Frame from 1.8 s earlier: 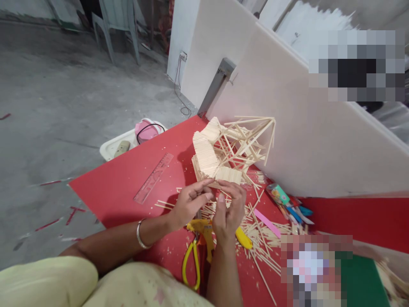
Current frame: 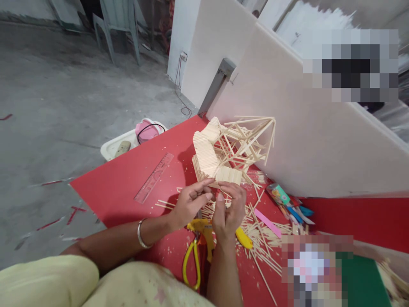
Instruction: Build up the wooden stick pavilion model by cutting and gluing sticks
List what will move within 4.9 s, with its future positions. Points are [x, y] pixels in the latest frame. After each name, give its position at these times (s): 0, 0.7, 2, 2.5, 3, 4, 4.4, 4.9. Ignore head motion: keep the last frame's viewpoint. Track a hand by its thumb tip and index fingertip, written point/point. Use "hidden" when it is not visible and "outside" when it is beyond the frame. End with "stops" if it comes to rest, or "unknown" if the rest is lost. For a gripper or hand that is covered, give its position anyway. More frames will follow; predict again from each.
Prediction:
yellow hot glue gun: [204, 228] [204, 228] [204, 228] [220, 238] [268, 294] [272, 301] stops
short wooden stick: [216, 184] [216, 184] [202, 186] [188, 196] [209, 204] [217, 206] [212, 205] [212, 204]
left hand: [212, 194]/[215, 180] [212, 194]/[215, 181] [208, 186]/[199, 194] [190, 190]/[184, 198] [212, 206]/[201, 211] [216, 221]/[215, 209] [211, 208]/[210, 206] [211, 206]/[209, 205]
right hand: [222, 195]/[221, 189] [221, 194]/[221, 189] [228, 238]/[230, 224] [229, 262]/[231, 248] outside/[270, 300] [240, 229]/[235, 222] [216, 211]/[211, 205] [216, 210]/[212, 207]

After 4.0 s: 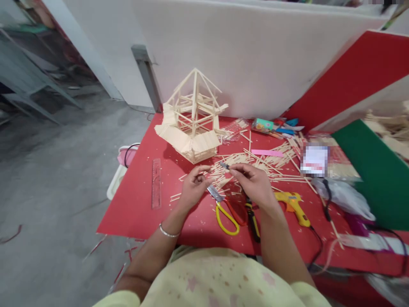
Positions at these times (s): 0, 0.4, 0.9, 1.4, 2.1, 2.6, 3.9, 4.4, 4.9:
short wooden stick: [210, 169] [205, 170] [204, 170] [206, 168] [209, 174] [215, 178] [199, 167] [208, 177] [207, 178]
left hand: [214, 179]/[211, 172] [205, 173]/[205, 173] [204, 172]/[204, 172] [205, 173]/[202, 168] [208, 174]/[206, 175] [218, 184]/[219, 184] [196, 167]/[196, 168] [212, 179]/[210, 184] [207, 178]/[209, 184]
right hand: [232, 171]/[228, 170] [209, 173]/[204, 171] [209, 171]/[205, 172] [214, 171]/[208, 170] [213, 177]/[209, 178] [219, 178]/[215, 179] [203, 165]/[201, 167] [238, 194]/[235, 196] [231, 191]/[228, 192]

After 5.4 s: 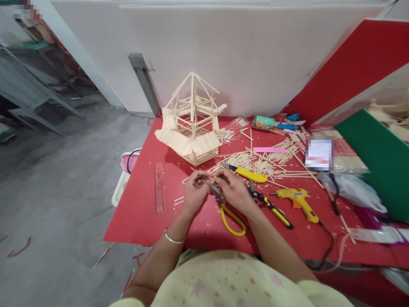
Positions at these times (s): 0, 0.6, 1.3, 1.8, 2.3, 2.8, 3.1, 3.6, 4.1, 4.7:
scissors with yellow and red handles: [226, 208] [226, 208] [226, 208] [226, 208] [228, 211] [234, 210] [241, 203] [229, 204] [228, 203] [229, 210]
short wooden stick: [210, 177] [216, 182] [215, 180] [214, 178] [208, 175] [209, 174] [208, 174] [212, 178] [213, 181] [216, 185]
left hand: [210, 180]/[207, 178] [216, 181]/[214, 188] [216, 182]/[212, 180] [215, 180]/[214, 182] [208, 177]/[207, 178] [209, 177]/[208, 179] [208, 175]/[207, 178] [214, 181]/[213, 182] [217, 184]/[218, 186] [219, 188]/[221, 194]
right hand: [215, 178]/[212, 179] [220, 183]/[215, 178] [256, 215]/[267, 200] [239, 211]/[236, 197] [235, 217]/[232, 197] [239, 218]/[237, 202] [238, 210]/[230, 202] [225, 207]/[226, 191] [225, 206]/[223, 191] [230, 212]/[222, 200]

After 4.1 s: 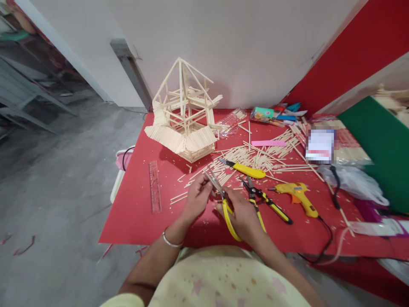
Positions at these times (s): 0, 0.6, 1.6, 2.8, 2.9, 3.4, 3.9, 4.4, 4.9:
scissors with yellow and red handles: [225, 201] [226, 209] [235, 209] [233, 183] [231, 183] [236, 196] [223, 200] stops
short wooden stick: [208, 179] [212, 184] [215, 184] [217, 184] [218, 184] [212, 182] [205, 184] [206, 182] [205, 180]
left hand: [213, 182]/[214, 184] [215, 186]/[217, 192] [217, 186]/[218, 194] [220, 189]/[218, 182] [220, 191]/[218, 183] [210, 183]/[209, 181] [207, 182]/[204, 182] stops
right hand: [221, 204]/[220, 188] [227, 210]/[219, 198] [232, 211]/[227, 198] [219, 187]/[222, 174] [218, 189]/[220, 176] [225, 197]/[230, 181] [219, 202]/[223, 186] stops

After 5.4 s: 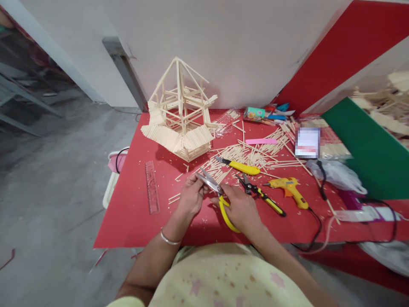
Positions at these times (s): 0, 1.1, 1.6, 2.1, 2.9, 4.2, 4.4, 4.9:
scissors with yellow and red handles: [221, 196] [222, 196] [221, 197] [222, 195] [230, 185] [221, 193] stops
right hand: [218, 198]/[221, 186] [219, 198]/[222, 186] [219, 198]/[220, 189] [219, 198]/[221, 186] [215, 189]/[220, 177] [218, 196]/[220, 181] stops

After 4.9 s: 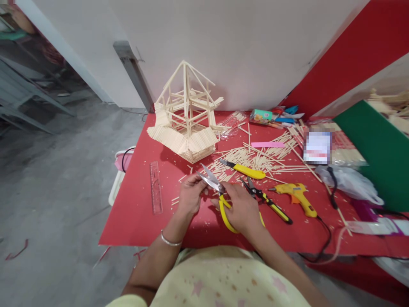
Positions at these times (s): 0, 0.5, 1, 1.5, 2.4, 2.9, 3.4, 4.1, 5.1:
scissors with yellow and red handles: [222, 195] [222, 194] [222, 195] [222, 197] [225, 211] [226, 214] [224, 214] [217, 213] [217, 213]
short wooden stick: [203, 178] [204, 177] [204, 177] [205, 180] [213, 191] [214, 195] [217, 196] [211, 187] [189, 153]
left hand: [209, 179]/[206, 179] [210, 180]/[208, 181] [209, 181]/[210, 182] [209, 184]/[211, 184] [216, 194]/[218, 201] [217, 200]/[217, 207] [221, 198]/[221, 203] [209, 187]/[212, 189] [185, 159]/[188, 157]
right hand: [219, 198]/[221, 183] [220, 196]/[223, 183] [218, 198]/[223, 183] [220, 199]/[222, 187] [226, 212]/[225, 200] [231, 218]/[225, 206] [227, 213]/[224, 205] [217, 196]/[211, 191] [195, 158]/[192, 151]

